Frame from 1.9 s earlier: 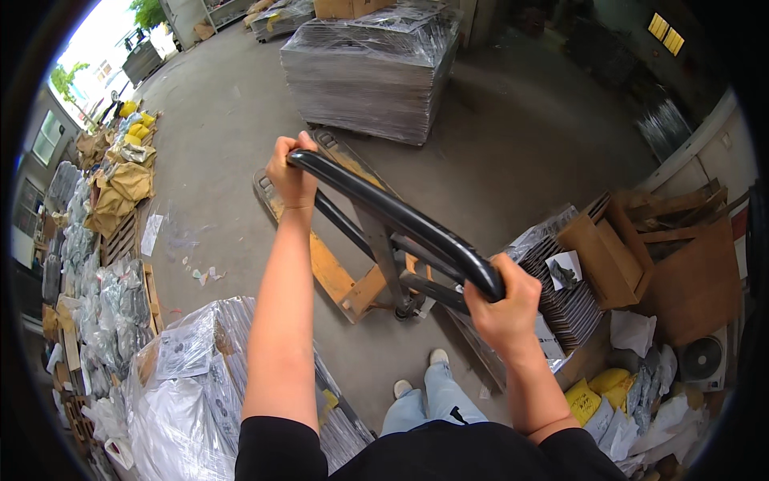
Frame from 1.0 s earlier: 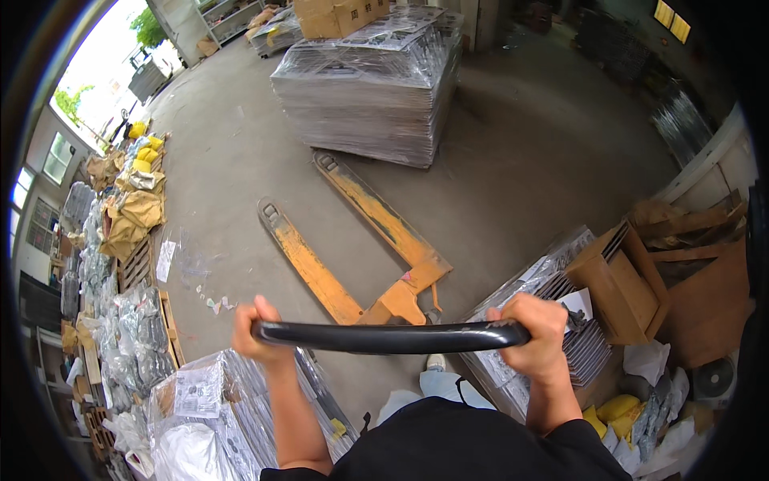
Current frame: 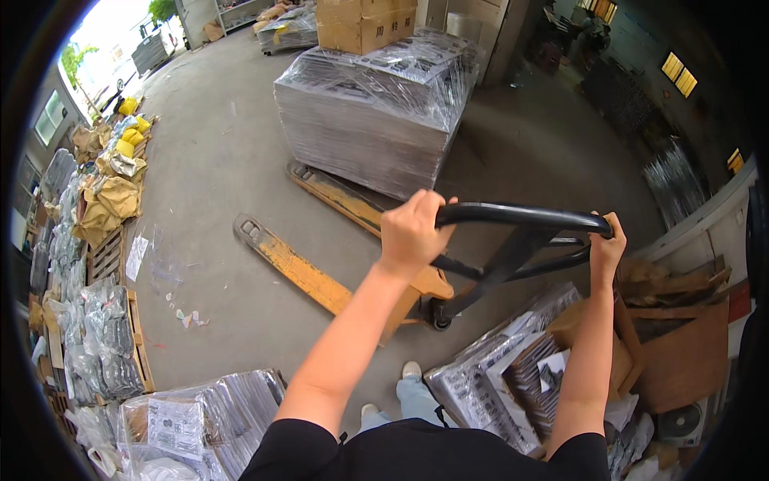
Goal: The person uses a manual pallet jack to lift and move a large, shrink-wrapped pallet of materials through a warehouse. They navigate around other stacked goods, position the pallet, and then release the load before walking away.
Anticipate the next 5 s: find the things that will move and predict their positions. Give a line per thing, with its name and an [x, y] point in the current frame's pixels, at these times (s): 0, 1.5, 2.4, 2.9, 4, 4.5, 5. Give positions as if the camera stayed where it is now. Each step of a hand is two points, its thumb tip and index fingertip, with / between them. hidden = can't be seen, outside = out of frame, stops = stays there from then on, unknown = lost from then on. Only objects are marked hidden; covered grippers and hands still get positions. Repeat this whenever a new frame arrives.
orange pallet jack with black handle: [421, 289] [371, 130] [212, 162] [173, 143] [200, 79] [234, 58] [255, 46]
left hand: [451, 202]/[433, 211] [394, 148]/[386, 137] [175, 134]/[169, 137] [134, 140]/[132, 143] [201, 58]/[199, 64] [232, 39]/[230, 42] [258, 25]/[255, 27]
right hand: [592, 215]/[597, 230] [387, 70]/[402, 74] [247, 72]/[251, 71] [202, 86]/[205, 83] [238, 46]/[238, 43] [274, 25]/[274, 22] [305, 8]/[307, 7]

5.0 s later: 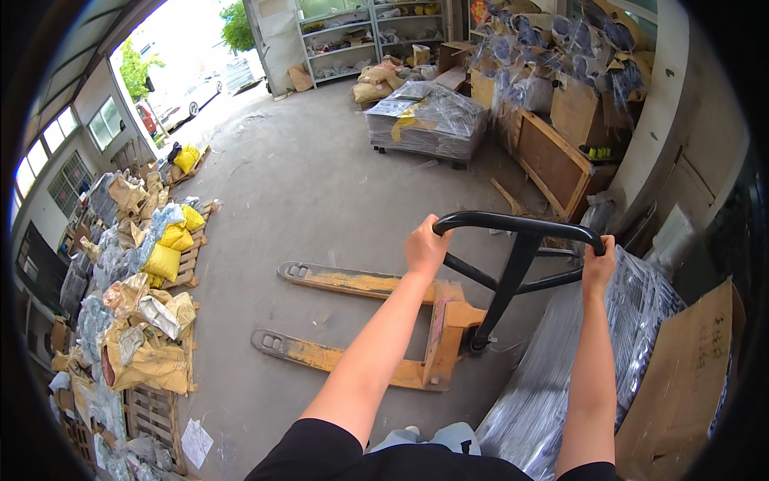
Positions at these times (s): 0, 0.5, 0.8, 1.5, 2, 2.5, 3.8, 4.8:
orange pallet jack with black handle: [447, 332] [458, 268] [456, 234] [419, 177] [379, 160] [339, 170] [267, 237] [242, 344]
left hand: [446, 225]/[437, 230] [430, 171]/[427, 175] [418, 148]/[414, 153] [384, 111]/[383, 113] [356, 104]/[356, 105] [318, 109]/[319, 109] [238, 152]/[242, 149] [171, 280]/[173, 277]
right hand: [592, 241]/[598, 243] [549, 154]/[556, 159] [515, 121]/[522, 124] [448, 81]/[454, 83] [381, 71]/[386, 71] [322, 81]/[326, 80] [198, 153]/[199, 151] [134, 260]/[130, 258]

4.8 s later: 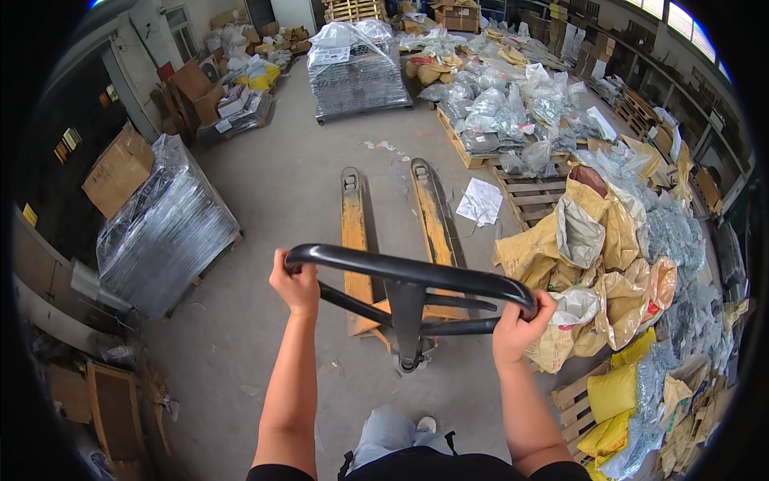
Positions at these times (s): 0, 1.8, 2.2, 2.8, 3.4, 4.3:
orange pallet jack with black handle: [394, 315] [369, 113] [369, 113] [369, 113] [368, 97] [364, 75]
left hand: [303, 259]/[298, 263] [327, 262]/[323, 271] [312, 243]/[313, 248] [338, 148]/[341, 151] [332, 37]/[330, 37] [331, 35]/[333, 42]
right hand: [521, 293]/[534, 290] [475, 214]/[479, 218] [384, 148]/[383, 152] [416, 97]/[415, 100] [391, 25]/[390, 29] [390, 25]/[388, 31]

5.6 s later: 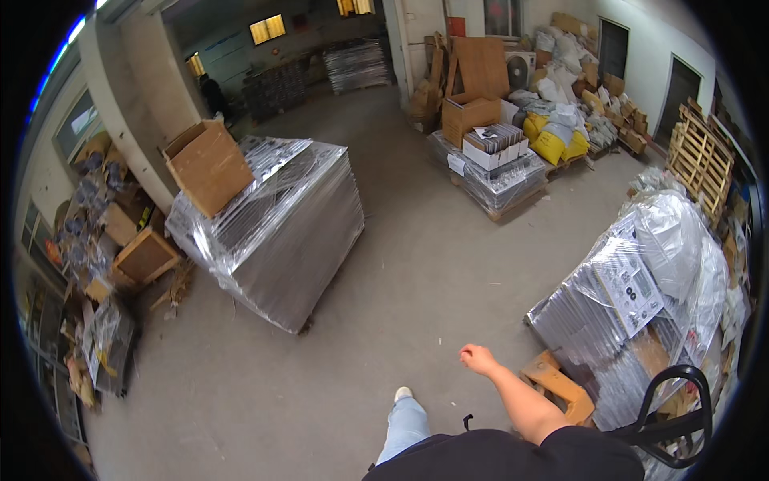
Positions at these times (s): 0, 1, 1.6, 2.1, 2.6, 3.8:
white paper sheet with gray glove: [484, 133] [484, 133] [484, 133] [481, 137] [485, 144] [437, 95]
left hand: [362, 467]/[367, 470] [390, 248]/[392, 253] [404, 169]/[405, 174] [391, 186]/[390, 191] [412, 154]/[413, 159] [385, 32]/[389, 29]
right hand: [463, 357]/[462, 357] [494, 237]/[495, 244] [492, 175]/[495, 178] [484, 145]/[497, 145] [484, 154]/[497, 153] [438, 97]/[444, 98]

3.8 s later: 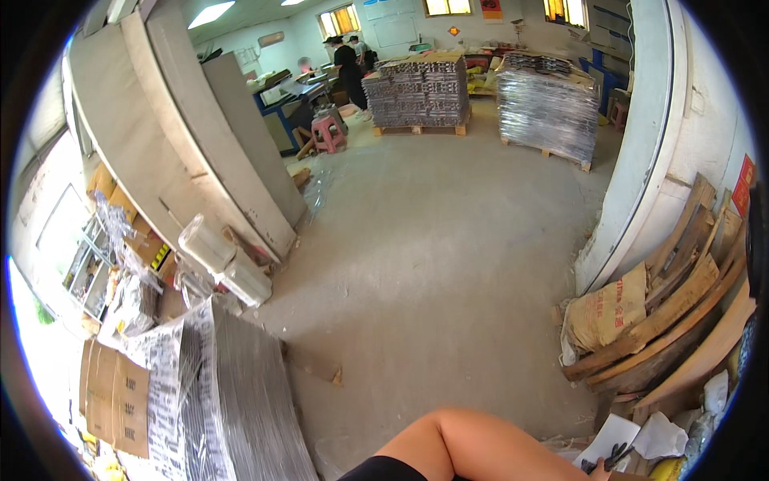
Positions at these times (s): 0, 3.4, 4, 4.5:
white paper sheet with gray glove: [608, 447] [569, 77] stops
right hand: [599, 458]/[608, 459] [575, 87]/[582, 85] [589, 139]/[589, 141] [575, 156]/[573, 156]

